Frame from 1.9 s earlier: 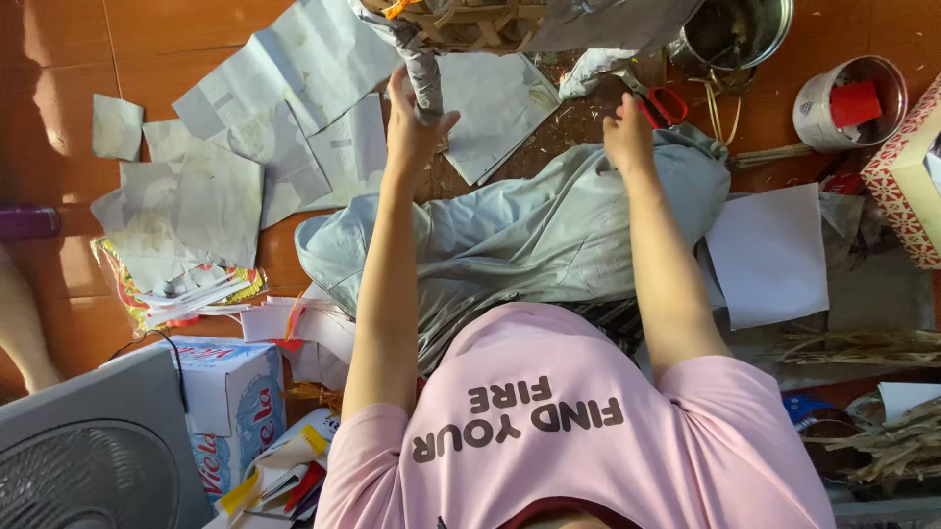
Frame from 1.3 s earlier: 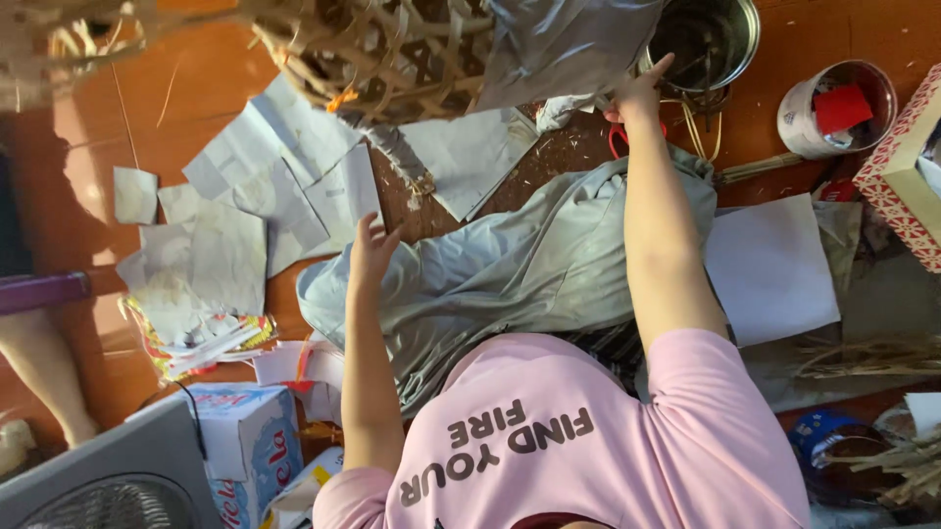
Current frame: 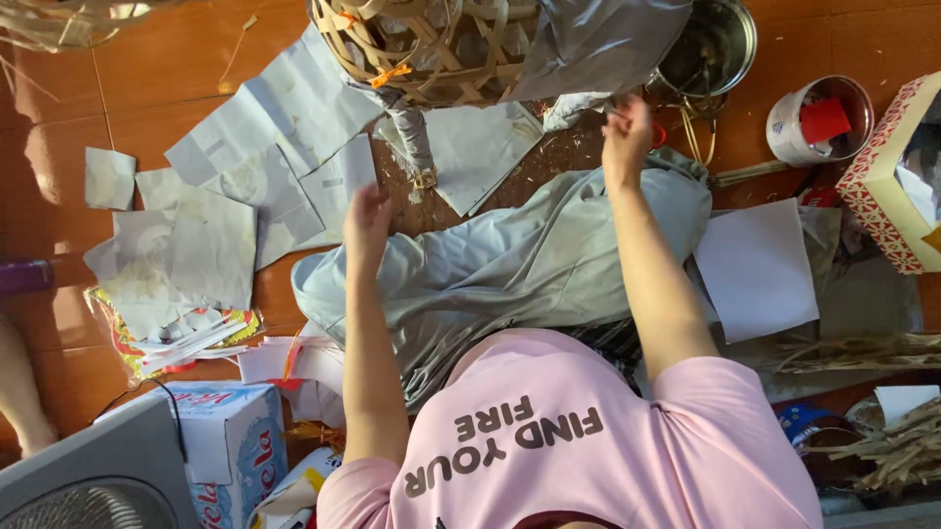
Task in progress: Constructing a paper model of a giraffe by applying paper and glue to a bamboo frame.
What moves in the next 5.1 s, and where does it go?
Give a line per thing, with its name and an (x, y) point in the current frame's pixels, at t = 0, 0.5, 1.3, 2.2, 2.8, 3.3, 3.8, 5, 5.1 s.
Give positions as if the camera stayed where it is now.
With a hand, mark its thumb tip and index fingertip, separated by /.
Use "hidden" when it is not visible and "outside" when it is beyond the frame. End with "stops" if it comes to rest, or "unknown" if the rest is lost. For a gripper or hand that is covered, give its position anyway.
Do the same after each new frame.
partly paper-covered bamboo giraffe: (507, 44) (500, 47) (438, 83) stops
small grey paper square: (109, 178) (109, 178) (109, 178) (109, 178) hidden hidden hidden (402, 197) (438, 205)
left hand: (391, 202)/(380, 186) (424, 149)/(393, 103) (485, 317)/(486, 318) (453, 326)/(463, 329) (272, 314)/(271, 315) (274, 299)/(270, 294) unknown
right hand: (612, 118)/(621, 99) (559, 126)/(569, 95) (656, 156)/(653, 162) (641, 180)/(647, 175) (511, 204)/(521, 202) (479, 240)/(481, 238) (414, 355)/(417, 338) (455, 238)/(452, 245) (464, 232)/(461, 236)

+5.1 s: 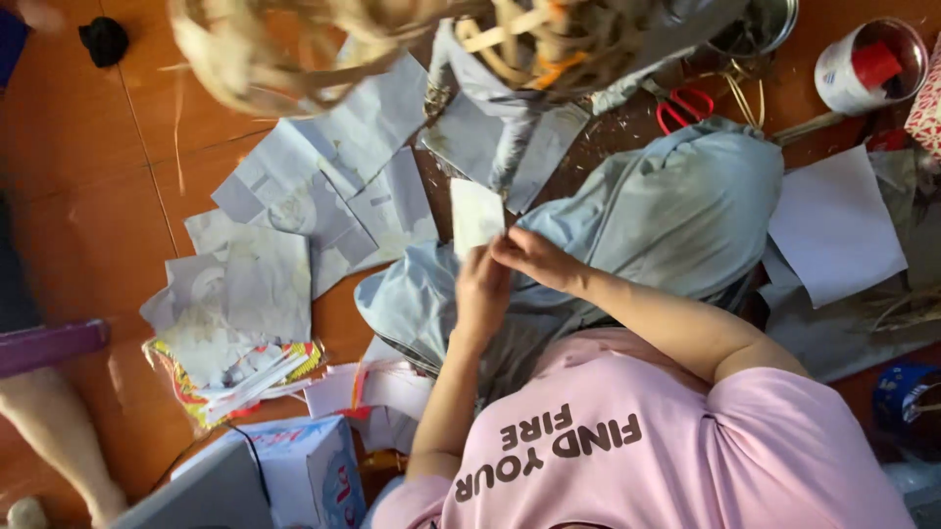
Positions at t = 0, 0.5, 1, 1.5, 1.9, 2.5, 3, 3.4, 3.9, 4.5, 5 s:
small grey paper square: (476, 217) (522, 212) (481, 225) (446, 219) (427, 228) (426, 230) (432, 228) (434, 227) (438, 226) (448, 221) (444, 220)
red-handled scissors: (673, 103) (673, 103) (624, 106) (661, 130) (572, 285) (562, 278) (561, 278) (564, 280) (565, 275) (567, 265) (573, 272)
left hand: (489, 257)/(487, 237) (498, 224)/(483, 202) (471, 234)/(474, 226) (454, 234)/(460, 229) (449, 235)/(458, 228) (448, 241)/(455, 234) (443, 244)/(449, 234) (443, 245)/(448, 236) (441, 246)/(449, 239) (453, 245)/(459, 238) (439, 245)/(444, 239)
right hand: (500, 243)/(496, 248) (551, 213)/(534, 212) (634, 129)/(647, 97) (694, 144)/(688, 113) (616, 294)/(583, 305) (615, 280)/(576, 304) (613, 282)/(574, 307) (617, 281)/(576, 308) (617, 277)/(576, 309) (623, 265)/(572, 299) (626, 274)/(576, 307)

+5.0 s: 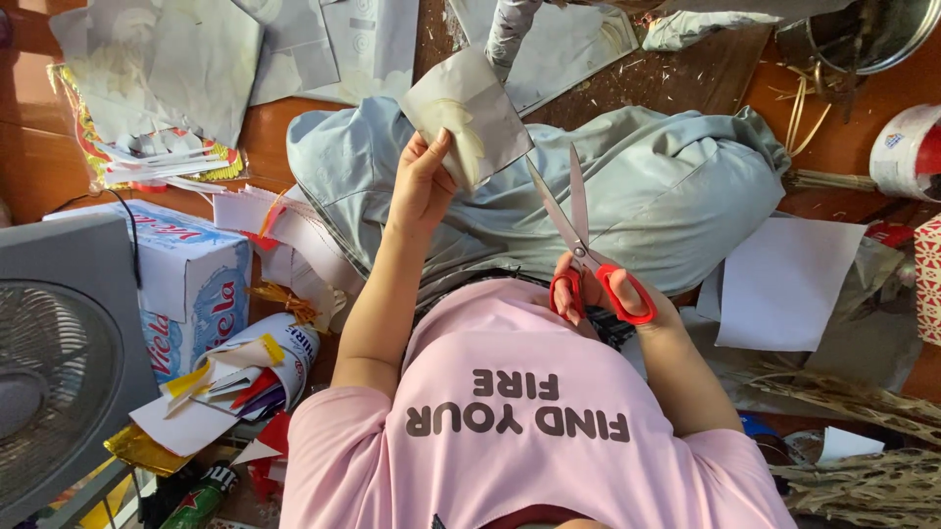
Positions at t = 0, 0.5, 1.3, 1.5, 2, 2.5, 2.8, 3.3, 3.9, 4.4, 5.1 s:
small grey paper square: (466, 119) (513, 161) (535, 171) (553, 187) (694, 247) (677, 222) (635, 171) (614, 135) (624, 140) (612, 144) (587, 86)
red-handled scissors: (581, 253) (586, 239) (867, 221) (843, 186) (872, 177) stops
dark glue applicator stick: hidden hidden hidden hidden hidden hidden hidden (848, 43) (631, 174) (663, 152) (609, 205)
left hand: (440, 132)/(449, 127) (486, 166)/(495, 156) (514, 173)/(515, 171) (541, 182)/(539, 172) (676, 236)/(685, 192) (657, 215)/(671, 204) (604, 172)/(621, 158) (581, 140)/(601, 124) (596, 158)/(615, 98) (593, 159)/(610, 92) (545, 82)/(581, 77)
right hand: (631, 278)/(556, 276) (635, 263)/(553, 258) (838, 212)/(818, 205) (825, 183)/(848, 185) (869, 12)/(842, 20) (927, 80)/(936, 74) (902, 99)/(913, 95) (841, 98)/(815, 106) (675, 228)/(666, 205) (691, 213)/(685, 191) (651, 239)/(655, 231)

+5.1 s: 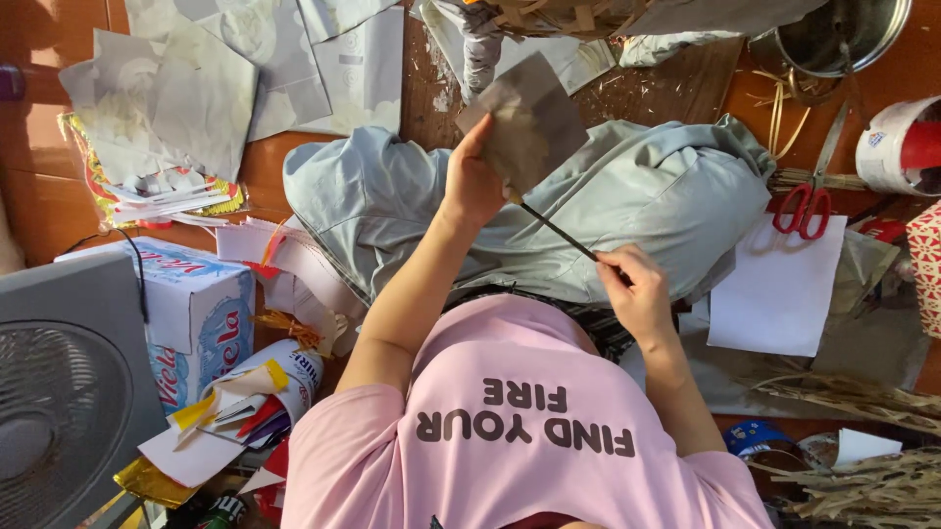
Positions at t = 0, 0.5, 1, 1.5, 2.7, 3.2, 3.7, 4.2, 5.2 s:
partly paper-covered bamboo giraffe: (610, 15) (610, 15) (610, 15) (610, 15) outside outside outside outside outside
small grey paper square: (525, 122) (523, 138) (545, 153) (528, 147) (587, 44) (594, 37) (610, 19) (611, 10) (622, 23)
dark glue applicator stick: (559, 231) (612, 189) (573, 192) (552, 211) hidden hidden hidden hidden hidden
left hand: (485, 121)/(518, 115) (486, 136)/(517, 126) (510, 150)/(540, 143) (500, 141)/(527, 107) (514, 57)/(580, 34) (569, 89)/(587, 92) (590, 70)/(600, 50) (608, 92)/(628, 50) (525, 97)/(531, 69)
right hand: (601, 261)/(604, 253) (629, 231)/(639, 225) (611, 229)/(616, 222) (594, 253)/(598, 244) (651, 30)/(675, 25) outside (656, 4)/outside (647, 7)/outside outside

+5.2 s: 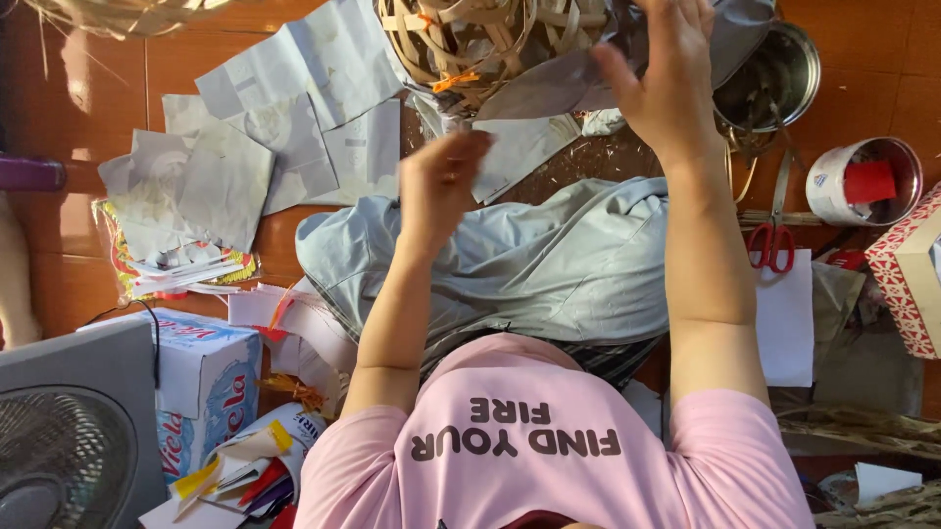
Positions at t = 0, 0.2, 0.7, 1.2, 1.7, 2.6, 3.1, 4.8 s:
small grey paper square: (544, 88) (548, 93) (541, 91) (544, 95) (520, 62) (520, 62) (520, 62) hidden
left hand: (481, 149)/(483, 127) (448, 145)/(408, 99) (461, 144)/(439, 96) (461, 147)/(441, 99) (462, 148)/(439, 100) (443, 136)/(435, 98) (451, 134)/(434, 96) (563, 271)/(585, 252)
right hand: (595, 59)/outside (607, 90)/(614, 63) (489, 150)/(481, 131) (543, 146)/(549, 143) (628, 130)/(597, 123) (603, 101)/(611, 91) (607, 93)/(625, 87) unknown

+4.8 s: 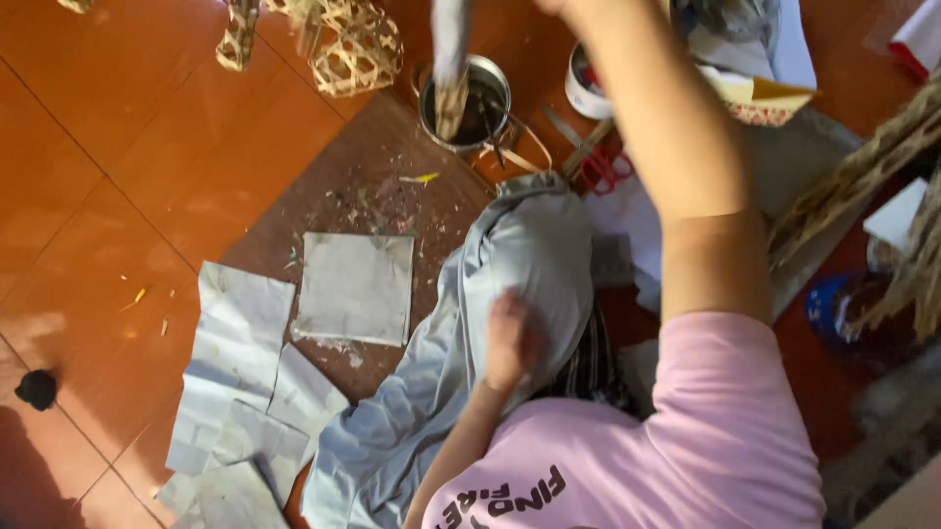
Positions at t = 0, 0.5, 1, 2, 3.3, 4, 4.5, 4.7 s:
red and cream patterned box: (743, 59) (743, 59) (743, 59) (795, 56) (690, 91) stops
bare woven bamboo giraffe frame: (257, 15) (257, 15) (257, 15) (257, 15) hidden (243, 270) (246, 350) (246, 350)
left hand: (533, 328)/(529, 304) (536, 340)/(540, 314) (533, 342)/(539, 315) (529, 350)/(533, 324) (422, 313)/(382, 298) (388, 358)/(379, 344) (344, 387)/(354, 377) (498, 363)/(510, 353)

